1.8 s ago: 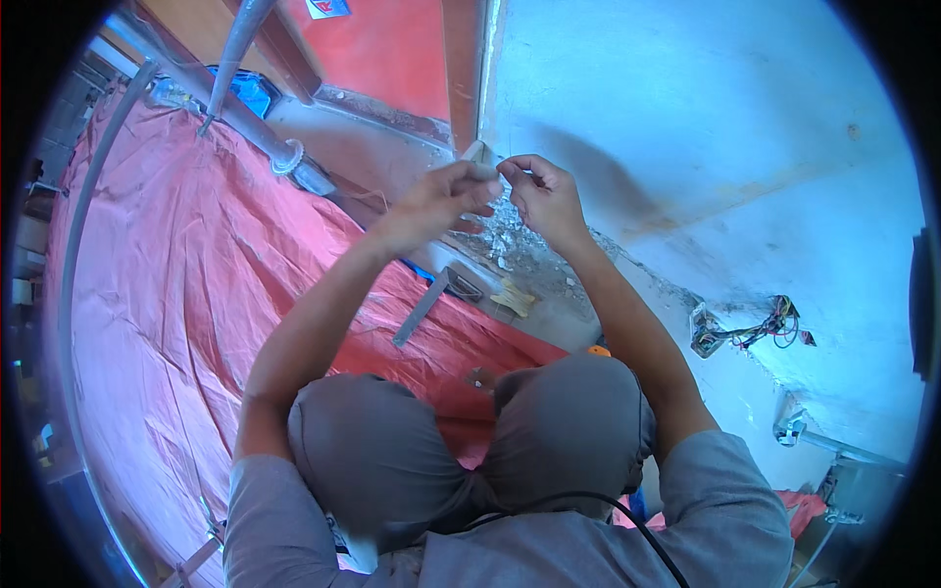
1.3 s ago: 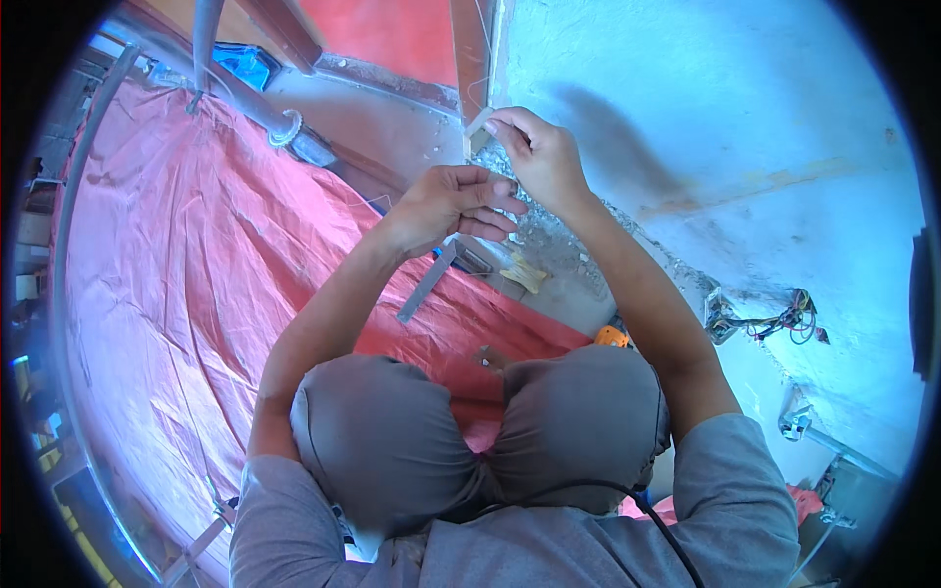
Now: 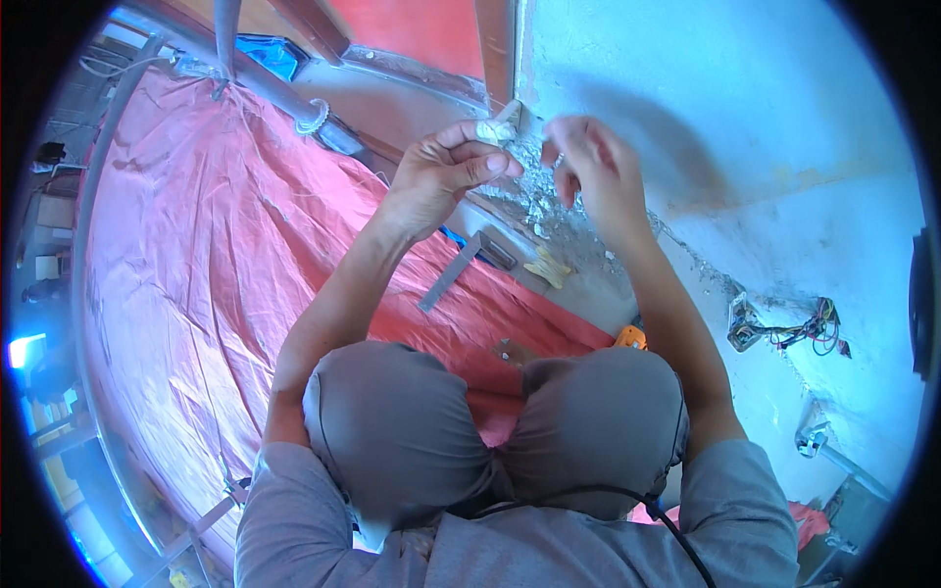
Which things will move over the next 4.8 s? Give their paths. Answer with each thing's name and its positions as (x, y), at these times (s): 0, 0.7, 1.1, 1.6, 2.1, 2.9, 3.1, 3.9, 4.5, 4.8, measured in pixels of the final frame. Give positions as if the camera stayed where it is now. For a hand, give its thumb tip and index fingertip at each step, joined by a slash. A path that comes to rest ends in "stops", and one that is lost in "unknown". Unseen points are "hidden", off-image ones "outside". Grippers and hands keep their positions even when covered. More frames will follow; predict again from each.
orange cordless drill: (631, 338) (631, 338) (631, 338) (627, 352) (623, 358) (609, 248) (602, 203) (585, 190) (585, 184) (590, 179)
thin white string: hidden hidden outside (180, 158) (218, 48) outside hidden outside (449, 43) (455, 46)
left hand: (499, 161)/(510, 134) (496, 163)/(496, 137) (496, 202)/(501, 183) (489, 204)/(489, 200) (470, 166)/(471, 158) (481, 145)/(480, 133) (474, 126)/(471, 113) (490, 114)/(483, 100) stops
right hand: (548, 136)/(540, 135) (506, 183)/(502, 175) (508, 225)/(514, 221) (634, 366)/(654, 338) (645, 373)/(655, 342) (597, 251)/(596, 244) (594, 202)/(581, 203) (576, 185)/(561, 188) (579, 180)/(558, 188) (579, 177)/(569, 191)

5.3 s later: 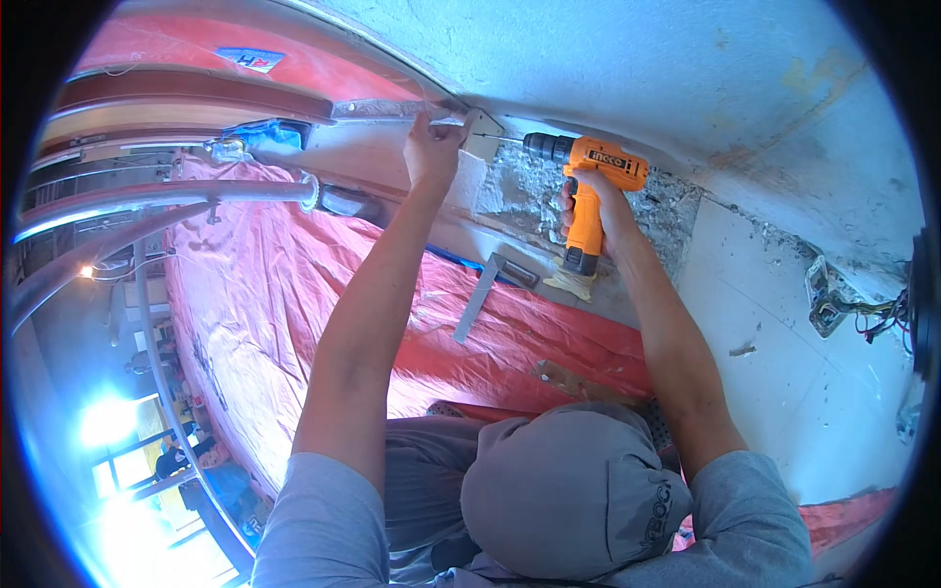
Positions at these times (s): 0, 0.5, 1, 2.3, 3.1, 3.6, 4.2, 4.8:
orange cordless drill: (598, 169) (597, 174) (604, 178) (613, 192) (595, 195) (591, 189) (597, 189) (605, 195)
right hand: (576, 174)/(570, 192) (580, 176)/(568, 194) (586, 178)/(568, 194) (584, 197)/(575, 204) (561, 209)/(561, 209) (557, 203)/(558, 204) (562, 201)/(561, 203) (576, 202)/(573, 206)

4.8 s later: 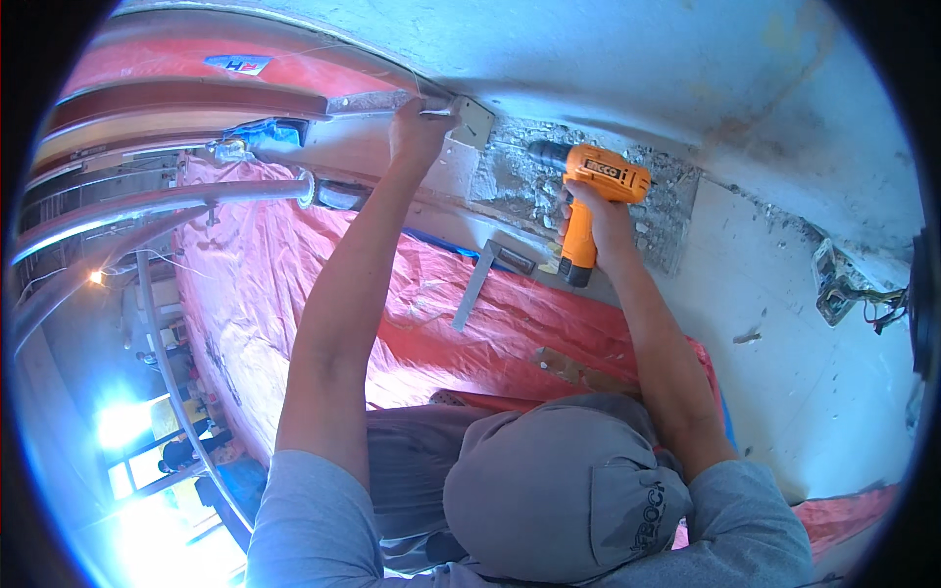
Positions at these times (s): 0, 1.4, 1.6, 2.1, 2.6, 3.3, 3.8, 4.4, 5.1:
orange cordless drill: (598, 178) (616, 200) stops
thin white string: hidden (136, 105) (145, 103) (149, 101) (152, 95) (184, 97) (185, 85) (187, 98) (165, 92)
small dark screw: hidden (488, 144) (487, 144) (491, 141) (496, 147) (472, 128) stops
left hand: (456, 119)/(440, 107) (475, 139)/(464, 116) (478, 137)/(466, 115) (481, 140)/(472, 113) (488, 137)/(478, 110) (459, 134)/(441, 122) (455, 127)/(437, 115) (447, 125)/(428, 111) (459, 119)/(434, 110)
right hand: (570, 186)/(568, 190) (502, 141)/(499, 135) (499, 142)/(495, 134) (502, 144)/(497, 135) (500, 151)/(496, 141) (475, 131)/(476, 126) (472, 125)/(471, 121) (468, 117)/(473, 129) (621, 235)/(637, 264)

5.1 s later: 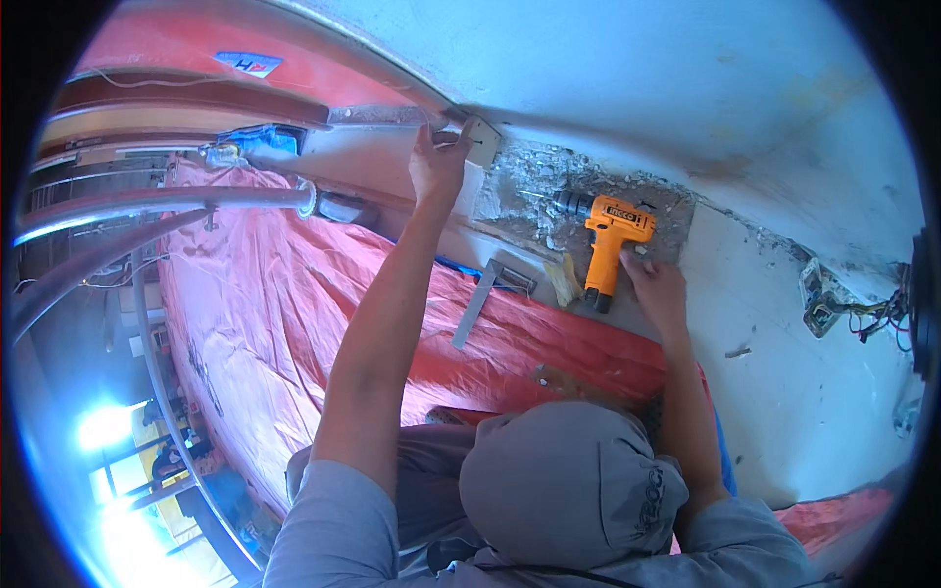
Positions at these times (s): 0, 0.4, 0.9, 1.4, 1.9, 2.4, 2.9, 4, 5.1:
orange cordless drill: (615, 226) (619, 219) (631, 197) (597, 183) (597, 184) (600, 178) (595, 177) (595, 176) (652, 281)
thin white string: (174, 82) (172, 81) (169, 80) (160, 74) (165, 76) (165, 73) (152, 76) (124, 71) hidden
left hand: (468, 137)/(442, 126) (478, 130)/(450, 121) (465, 139)/(448, 133) (466, 140)/(452, 134) (465, 140)/(454, 134) (465, 140)/(456, 133) (464, 140)/(457, 133) (458, 125)/(450, 126) (450, 107)/(451, 107)
right hand: (620, 256)/(634, 284) (600, 236)/(615, 240) (601, 213)/(603, 209) (567, 204)/(570, 200) (566, 205)/(568, 201) (568, 198)/(570, 196) (564, 198)/(566, 194) (556, 197)/(559, 194) (623, 288)/(625, 280)

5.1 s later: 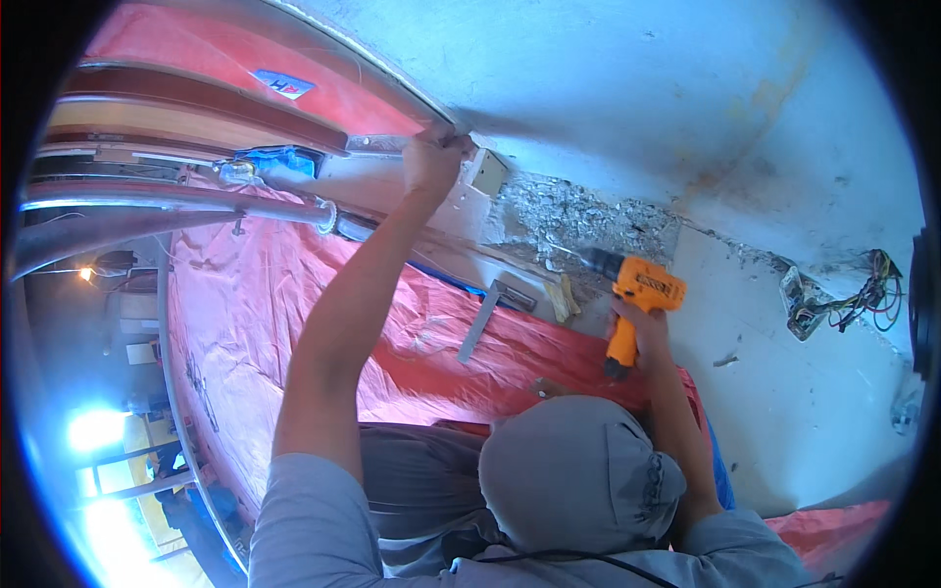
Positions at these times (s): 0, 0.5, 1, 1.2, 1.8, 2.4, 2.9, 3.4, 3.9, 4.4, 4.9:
orange cordless drill: (641, 288) (706, 333) (687, 334) stops
left hand: (468, 140)/(468, 140) (458, 118)/(461, 113) (429, 118)/(427, 107) (429, 106)/(430, 95) (368, 121)/(350, 132) (94, 295)/(118, 264) (217, 168)/(256, 156) (246, 142)/(296, 141) (258, 136)/(304, 139) (251, 129)/(302, 139) (243, 136)/(292, 151)
right hand: (618, 302)/(619, 295) (696, 331)/(692, 329) (664, 348)/(662, 356) (648, 370)/(654, 376) (494, 167)/(487, 99) unknown

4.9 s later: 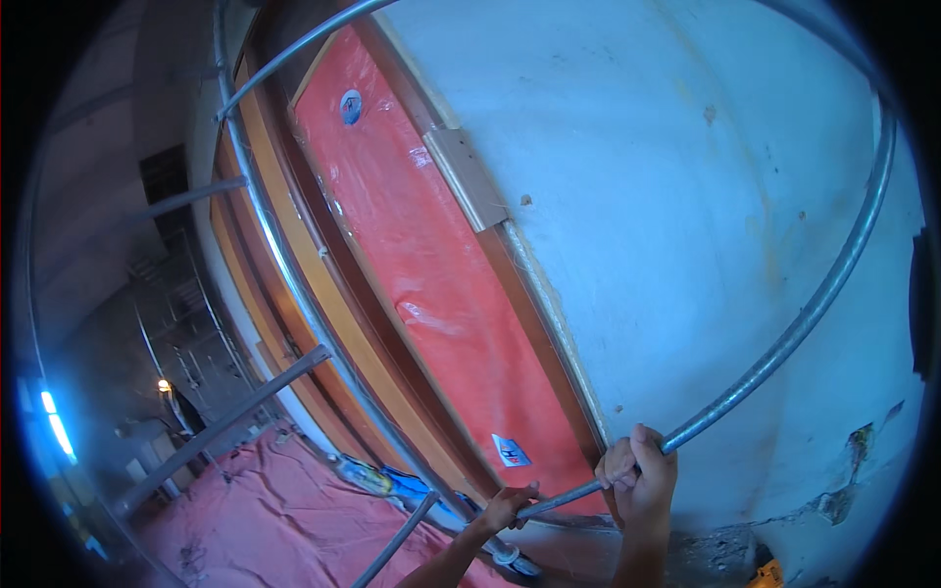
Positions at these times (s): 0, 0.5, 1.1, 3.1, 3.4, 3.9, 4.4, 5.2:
thin white string: hidden hidden hidden (332, 259) (317, 233) (311, 236) (301, 218) (298, 248)
left hand: (534, 483)/(545, 502) (533, 484)/(529, 510) (530, 488)/(530, 506) (401, 155)/(397, 139) (416, 124)/(409, 103) (421, 123)/(409, 97) (426, 127)/(413, 89) (357, 170)/(356, 169)
right hand: (643, 424)/(634, 469) (624, 424)/(627, 466) (619, 426)/(623, 467) (624, 436)/(625, 466) (621, 438)/(619, 462) (614, 443)/(616, 462) stops

